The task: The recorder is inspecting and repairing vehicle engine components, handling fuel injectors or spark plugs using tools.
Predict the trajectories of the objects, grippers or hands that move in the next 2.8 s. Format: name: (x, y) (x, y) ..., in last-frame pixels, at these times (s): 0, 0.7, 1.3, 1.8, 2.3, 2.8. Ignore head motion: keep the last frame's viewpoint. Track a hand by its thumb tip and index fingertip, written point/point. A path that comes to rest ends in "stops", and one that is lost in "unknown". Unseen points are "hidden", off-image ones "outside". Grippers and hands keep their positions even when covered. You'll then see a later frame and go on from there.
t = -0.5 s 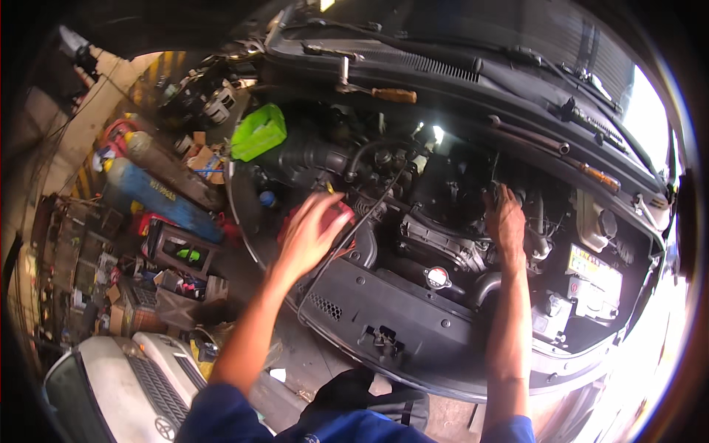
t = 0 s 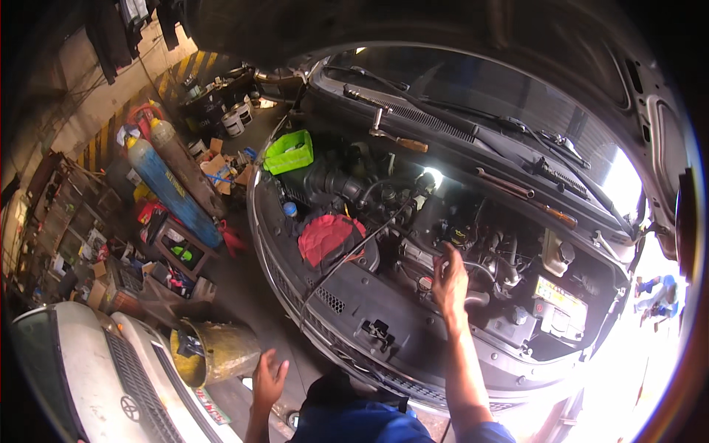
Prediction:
left hand: (286, 363)/(273, 350) (335, 259)/(376, 258) (258, 255)/(263, 239) (348, 293)/(349, 272) (359, 305)/(357, 282) (359, 313)/(357, 297)
right hand: (437, 259)/(446, 244) (415, 296)/(424, 274) (481, 328)/(498, 308) (481, 346)/(504, 339) (505, 328)/(521, 315) (481, 314)/(491, 306)

